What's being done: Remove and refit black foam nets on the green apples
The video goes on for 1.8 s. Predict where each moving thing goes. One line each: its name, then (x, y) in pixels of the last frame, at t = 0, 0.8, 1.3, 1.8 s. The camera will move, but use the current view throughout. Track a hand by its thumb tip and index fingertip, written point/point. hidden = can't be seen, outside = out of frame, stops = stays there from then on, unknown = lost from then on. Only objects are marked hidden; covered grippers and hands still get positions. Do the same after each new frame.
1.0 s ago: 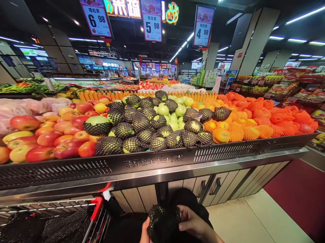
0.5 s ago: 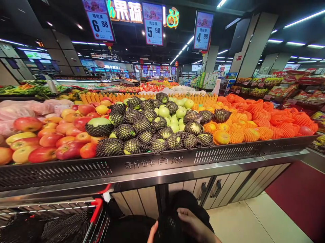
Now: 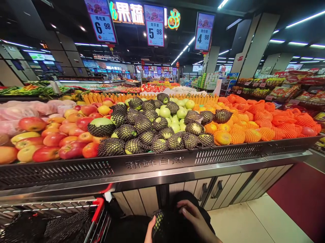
green apple: (162, 225) (164, 227) (171, 227) (173, 225)
black foam net: (165, 225) (166, 226) (171, 226) (172, 224)
left hand: (158, 215)/(163, 215) (158, 211)/(167, 212) (170, 228)/(169, 222) (173, 225)/(173, 220)
right hand: (182, 209)/(178, 207) (175, 226)/(173, 210) outside/(169, 211) (173, 242)/(170, 209)

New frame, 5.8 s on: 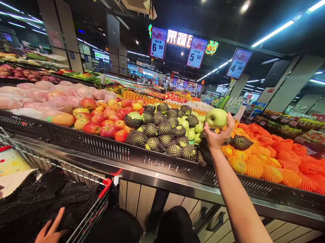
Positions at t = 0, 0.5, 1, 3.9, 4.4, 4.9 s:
green apple: (216, 119) (205, 171) (191, 237) (160, 217) (162, 234) (167, 233)
black foam net: hidden hidden (171, 227) outside (167, 235) (170, 235)

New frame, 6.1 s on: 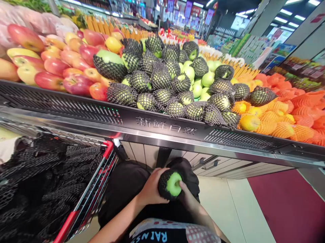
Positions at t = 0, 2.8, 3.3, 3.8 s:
green apple: (172, 184) (200, 90) stops
black foam net: (167, 185) (200, 90) stops
green apple: hidden hidden (220, 59) (220, 148)
right hand: (180, 181)/(169, 181) (187, 74)/(190, 72) (217, 57)/(227, 47) (222, 153)/(215, 139)

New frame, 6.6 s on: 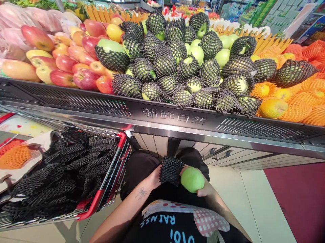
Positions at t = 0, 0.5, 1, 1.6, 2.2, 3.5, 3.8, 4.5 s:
green apple: (192, 180) (186, 176) (181, 170) (176, 164) (179, 167) (181, 167) (177, 174) (171, 167)
black foam net: (171, 171) (171, 165) (188, 177) (178, 167) (179, 167) (179, 165) (177, 168) (169, 168)
left hand: (170, 163)/(172, 167) (169, 158)/(169, 159) (186, 173)/(185, 168) (175, 162)/(177, 157) (171, 161)/(179, 163) (169, 157)/(169, 161) (176, 162)/(174, 165) (172, 174)/(170, 156)
right hand: (198, 195)/(181, 174) (183, 191)/(180, 167) unknown

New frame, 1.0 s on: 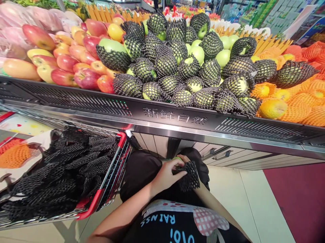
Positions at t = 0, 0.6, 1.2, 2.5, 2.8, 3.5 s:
green apple: (181, 170) (176, 163) (179, 166) (181, 166) (177, 174) (171, 166)
black foam net: (188, 176) (178, 167) (179, 166) (179, 164) (177, 167) (169, 168)
left hand: (186, 172)/(185, 167) (175, 162)/(177, 156) (172, 161)/(179, 162) (169, 157)/(169, 160) (176, 162)/(174, 164) (172, 173)/(170, 156)

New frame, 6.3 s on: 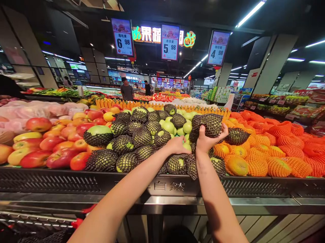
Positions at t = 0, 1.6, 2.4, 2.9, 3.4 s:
green apple: (212, 126) (197, 123) stops
black foam net: (211, 125) (196, 123) stops
green apple: (186, 147) hidden (186, 126) (191, 122) hidden
left hand: (191, 154)/(186, 143) (194, 174)/(195, 163) outside outside outside

